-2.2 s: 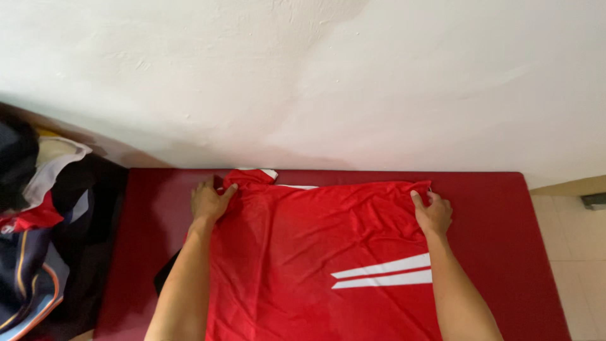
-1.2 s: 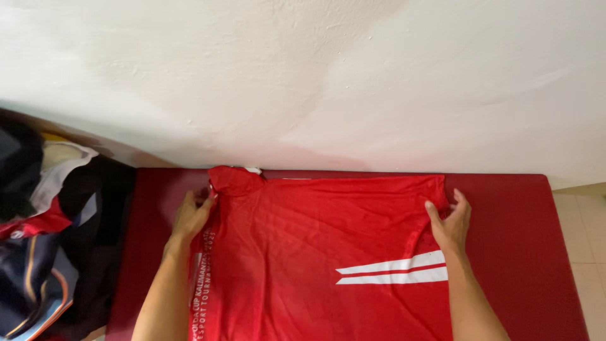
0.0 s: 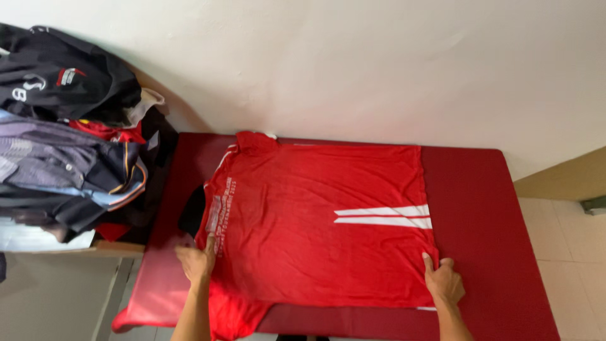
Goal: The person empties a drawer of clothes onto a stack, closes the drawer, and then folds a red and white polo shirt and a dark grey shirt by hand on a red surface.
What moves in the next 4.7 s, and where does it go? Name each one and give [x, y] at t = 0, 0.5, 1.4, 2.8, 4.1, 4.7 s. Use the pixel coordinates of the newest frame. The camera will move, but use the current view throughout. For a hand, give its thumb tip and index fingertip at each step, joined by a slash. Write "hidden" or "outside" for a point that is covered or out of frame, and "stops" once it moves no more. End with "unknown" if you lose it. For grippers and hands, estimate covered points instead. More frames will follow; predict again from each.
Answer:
red and white polo shirt: [311, 224] [319, 226] [322, 238] [317, 230] [321, 234] [310, 226]
left hand: [210, 232]/[176, 240] [212, 268]/[195, 275] [211, 309]/[193, 309] [310, 284]/[297, 252] [300, 269]/[293, 246] [248, 201]/[244, 193]
right hand: [424, 255]/[443, 266] [432, 287]/[449, 291] [438, 299]/[454, 302] [343, 269]/[356, 246] [336, 272]/[345, 248] [395, 235]/[410, 221]

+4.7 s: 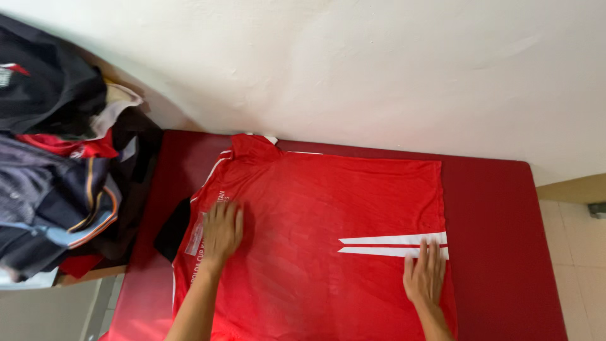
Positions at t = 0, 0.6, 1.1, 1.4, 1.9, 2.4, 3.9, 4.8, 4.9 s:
red and white polo shirt: [311, 242] [311, 233] [312, 239] [311, 240] [314, 243] [325, 249] [326, 263] [325, 230] [325, 227]
left hand: [240, 212]/[235, 201] [255, 160]/[244, 146] [233, 181]/[223, 163] [279, 197]/[270, 174] [221, 247]/[203, 229] [266, 295]/[252, 269] outside/[171, 333] [200, 245]/[207, 236] [198, 235]/[207, 230]
right hand: [408, 255]/[425, 240] [398, 176]/[411, 162] [394, 193]/[406, 177] [386, 204]/[396, 187] [408, 250]/[426, 234] [403, 307]/[421, 286] outside [456, 268]/[455, 269] [455, 262]/[454, 266]

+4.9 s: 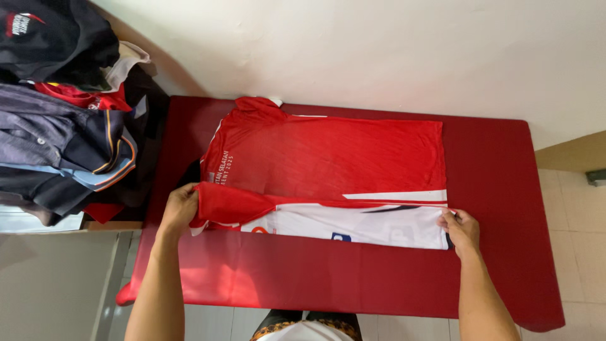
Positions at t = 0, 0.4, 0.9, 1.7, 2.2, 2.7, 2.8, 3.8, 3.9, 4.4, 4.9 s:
red and white polo shirt: [322, 180] [316, 179] [313, 177] [309, 168] [314, 177] [314, 178] [314, 177] [325, 173] [328, 173] [335, 173] [339, 173]
left hand: [202, 189]/[210, 185] [200, 184]/[205, 178] [206, 198]/[202, 189] [201, 148]/[207, 138] [210, 214]/[200, 208] [190, 212]/[191, 202] [197, 211]/[197, 200] [294, 213]/[288, 189] [296, 212]/[289, 188] [339, 210]/[336, 188] [344, 208]/[338, 187]
right hand: [444, 209]/[444, 213] [436, 198]/[449, 196] [257, 212]/[266, 216] [274, 151]/[273, 144] [297, 188]/[300, 176] [306, 184]/[311, 178] [317, 191]/[319, 181] [378, 187]/[383, 188] [385, 185]/[389, 185] [380, 207]/[389, 187] [395, 213]/[406, 193]

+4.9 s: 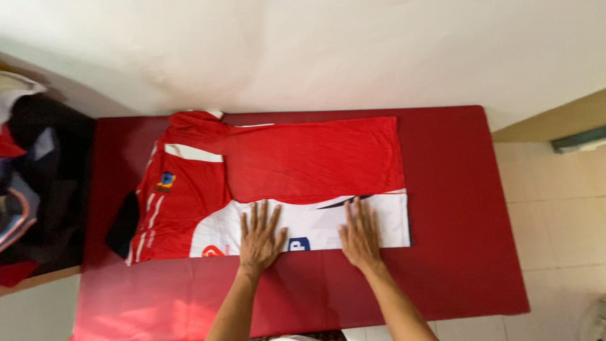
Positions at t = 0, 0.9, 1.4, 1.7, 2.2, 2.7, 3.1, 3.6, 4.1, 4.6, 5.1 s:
red and white polo shirt: [276, 188] [246, 194] [257, 183] [264, 186] [233, 185] [239, 189] [241, 190] [249, 186] [255, 188] [238, 189] [245, 192]
left hand: [283, 227]/[275, 203] [154, 236]/[136, 219] [156, 165]/[163, 142] [164, 148]/[163, 144] [137, 187]/[133, 173] [155, 237]/[138, 217] [169, 237]/[142, 214] [152, 176]/[148, 169] [164, 149]/[162, 148] [183, 210]/[186, 203] [167, 259]/[171, 237]
right hand: [340, 224]/[351, 201] [223, 172]/[225, 156] [209, 160]/[212, 155] [222, 161]/[222, 155] [180, 174]/[175, 157] [165, 180]/[155, 158] [187, 190]/[182, 164] [208, 160]/[206, 146] [208, 161]/[208, 153] [217, 170]/[213, 172] [228, 218]/[228, 194]

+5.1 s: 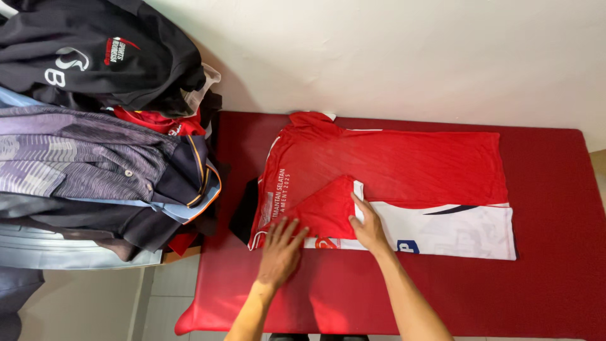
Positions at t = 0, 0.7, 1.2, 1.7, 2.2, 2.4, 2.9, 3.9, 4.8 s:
red and white polo shirt: [377, 191] [377, 190] [388, 190] [377, 194] [388, 201] [385, 204] [381, 210] [386, 216] [380, 224]
left hand: [298, 248]/[306, 228] [304, 234]/[301, 210] [306, 196]/[304, 178] [315, 136]/[327, 116] [311, 151]/[325, 133] [307, 173]/[321, 155] [304, 190]/[311, 182] [285, 169]/[271, 181] [265, 213]/[248, 205]
right hand: [351, 216]/[353, 192] [320, 213]/[332, 189] [433, 190]/[441, 167] [473, 155]/[468, 129] [492, 169]/[493, 161] [502, 187]/[498, 181] [501, 212]/[497, 209] [475, 224]/[475, 214] [430, 219]/[430, 208]

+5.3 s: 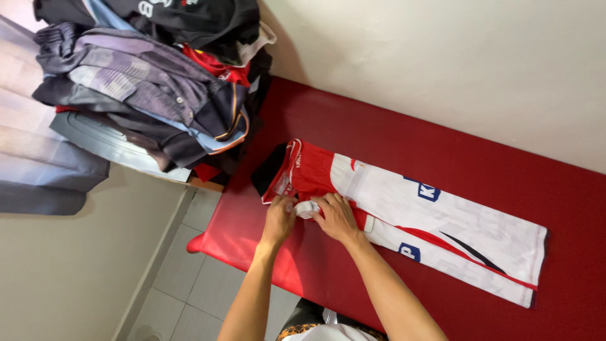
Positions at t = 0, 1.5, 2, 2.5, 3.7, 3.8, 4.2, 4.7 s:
left hand: [293, 208]/[295, 198] [299, 223]/[291, 225] [304, 164]/[293, 165] [293, 135]/[289, 140] [393, 202]/[392, 175] [392, 203]/[391, 175] [335, 167]/[323, 145] [302, 198]/[294, 207]
right hand: [309, 216]/[313, 195] [336, 242]/[334, 234] [435, 233]/[443, 226] [531, 228]/[539, 233] [497, 230]/[519, 219] [493, 228]/[515, 216] [468, 223]/[487, 208] [368, 212]/[373, 213]

